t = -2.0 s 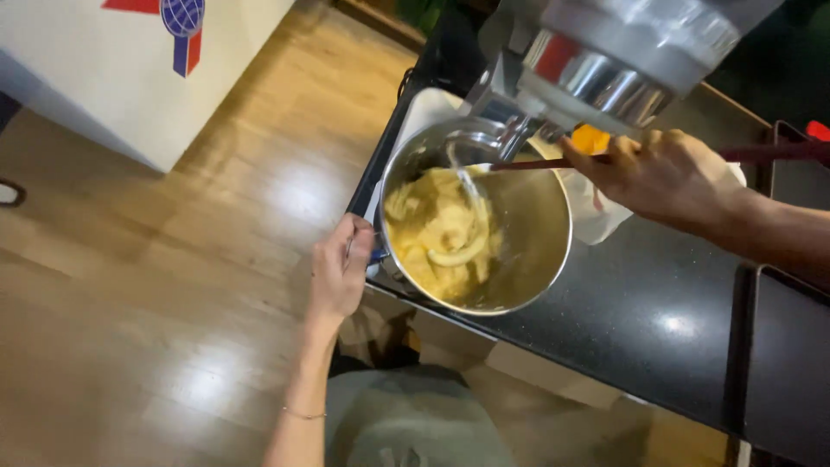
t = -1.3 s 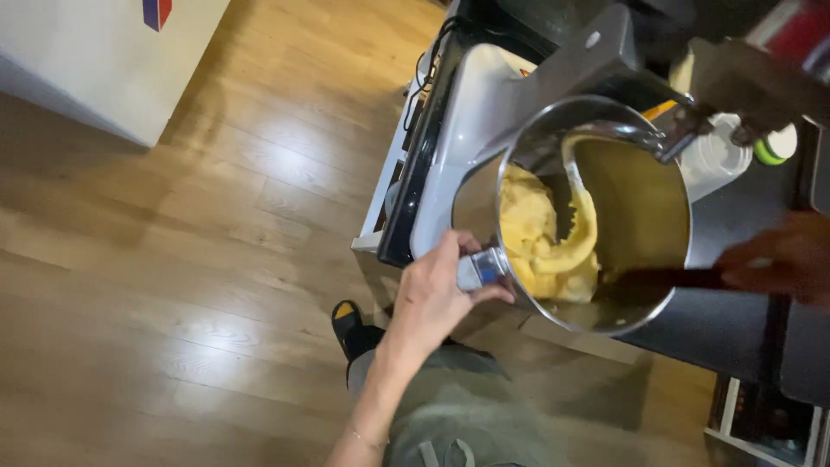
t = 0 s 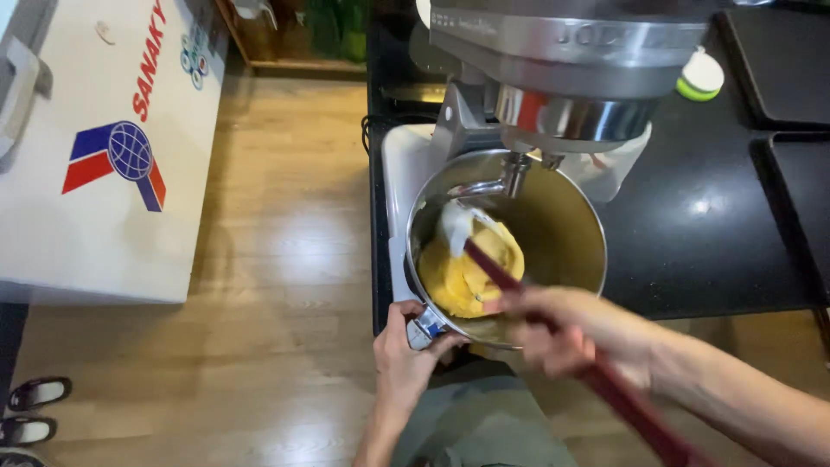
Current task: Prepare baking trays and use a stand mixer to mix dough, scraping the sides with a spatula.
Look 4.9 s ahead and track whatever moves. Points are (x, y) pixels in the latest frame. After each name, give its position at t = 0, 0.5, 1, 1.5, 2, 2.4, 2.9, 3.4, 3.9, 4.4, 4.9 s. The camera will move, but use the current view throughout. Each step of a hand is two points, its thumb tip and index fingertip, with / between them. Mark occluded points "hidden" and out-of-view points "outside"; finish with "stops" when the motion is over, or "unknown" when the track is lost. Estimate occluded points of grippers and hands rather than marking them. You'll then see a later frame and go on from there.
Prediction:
red-handled spatula with white blade: (551, 331) (516, 328) (498, 359) (426, 295) (615, 317) (685, 209) (644, 218) (651, 135) (651, 146) stops
silver stand mixer head: (571, 58) (571, 58) (571, 58) (571, 58) (571, 58) (571, 58) (571, 58) (578, 24) (590, 88) (486, 139) (502, 118)
left hand: (464, 334)/(420, 309) (460, 331)/(417, 308) (451, 328)/(418, 304) (450, 338)/(415, 316) (465, 335)/(416, 306) (454, 329)/(403, 299) (448, 342)/(399, 302) outside outside/(757, 275) (614, 354)/(612, 356) (637, 328)/(613, 334)
right hand: (524, 295)/(492, 311) (496, 326)/(468, 320) (473, 340)/(458, 337) (434, 248)/(443, 255) (580, 329)/(564, 332) (684, 216)/(634, 236) (766, 277)/(720, 256) (651, 152)/(669, 118) (678, 142)/(648, 133) (566, 64)/(558, 101) (550, 40)/(511, 62)

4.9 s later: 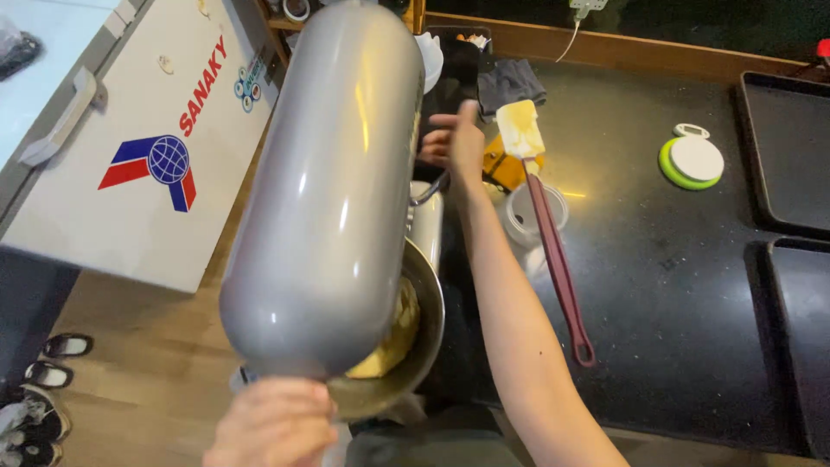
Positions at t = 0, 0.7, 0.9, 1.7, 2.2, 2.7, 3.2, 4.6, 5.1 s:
silver stand mixer head: (331, 195) (319, 223) (320, 228) (323, 259) stops
left hand: (332, 415)/(326, 415) outside/(315, 429) outside/(316, 433) unknown
right hand: (469, 117)/(438, 132) (408, 196)/(414, 202) (418, 186)/(424, 203) (427, 239)/(434, 217) (434, 244)/(440, 222) (436, 242)/(440, 226) (425, 226)/(433, 201) (410, 228)/(414, 210) (407, 232)/(415, 203)

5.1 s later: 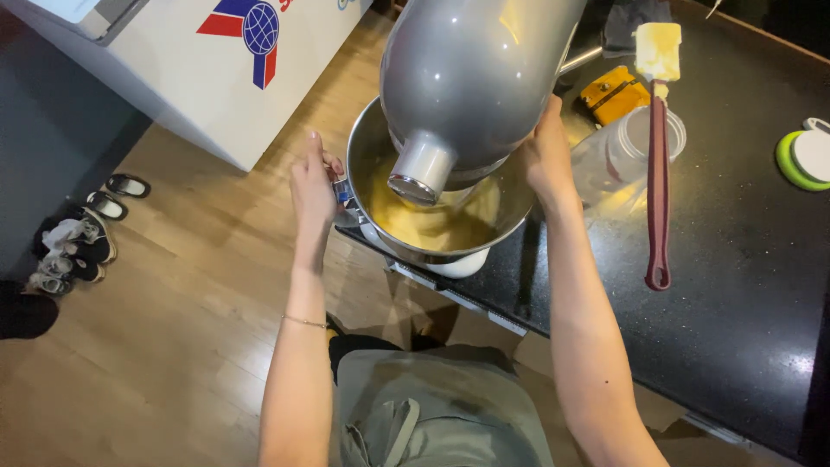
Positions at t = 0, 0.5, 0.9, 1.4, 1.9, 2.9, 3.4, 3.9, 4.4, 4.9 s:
right hand: (513, 120)/(532, 92) (517, 115)/(530, 91) (526, 108)/(533, 89) (514, 117)/(529, 90) (517, 113)/(534, 85) (518, 109)/(532, 86) (530, 104)/(536, 82) (524, 105)/(534, 86) (521, 107)/(533, 86) (517, 110)/(532, 86)

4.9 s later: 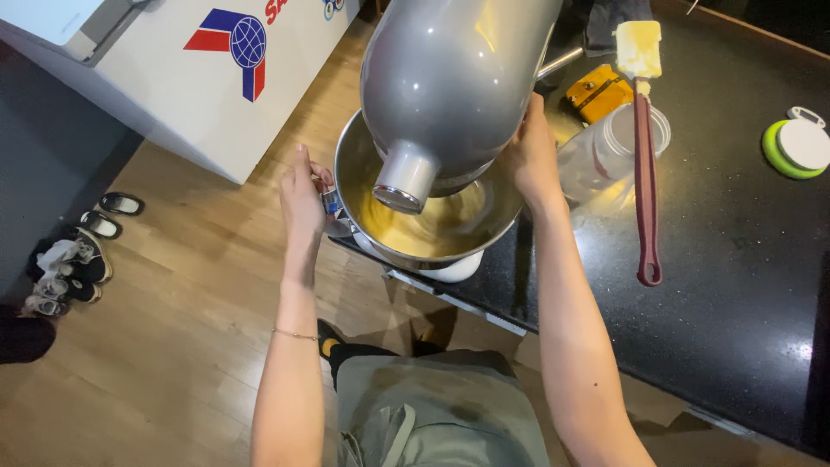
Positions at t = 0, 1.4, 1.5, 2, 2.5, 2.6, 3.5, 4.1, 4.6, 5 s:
right hand: (502, 114)/(516, 91) (502, 116)/(513, 89) (503, 116)/(513, 89) (507, 118)/(513, 107) (511, 138)/(516, 124) (512, 139)/(517, 128) (506, 145)/(512, 138) (504, 145)/(501, 135) stops

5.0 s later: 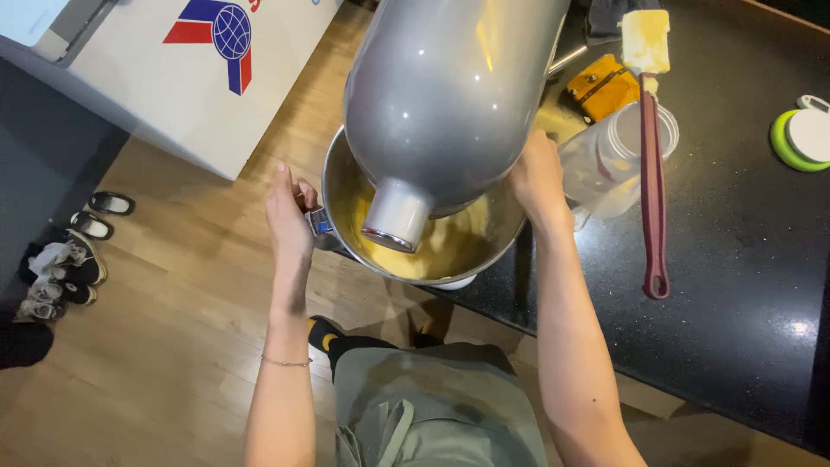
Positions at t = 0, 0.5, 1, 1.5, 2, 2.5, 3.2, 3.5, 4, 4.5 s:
right hand: (504, 149)/(501, 139) (505, 146)/(501, 139) (502, 136)/(501, 130) (514, 111)/(504, 135) (518, 110)/(504, 136) (516, 111)/(503, 137) (514, 111)/(505, 129) (509, 116)/(502, 126) (503, 118)/(501, 123) (501, 127)/(503, 124)

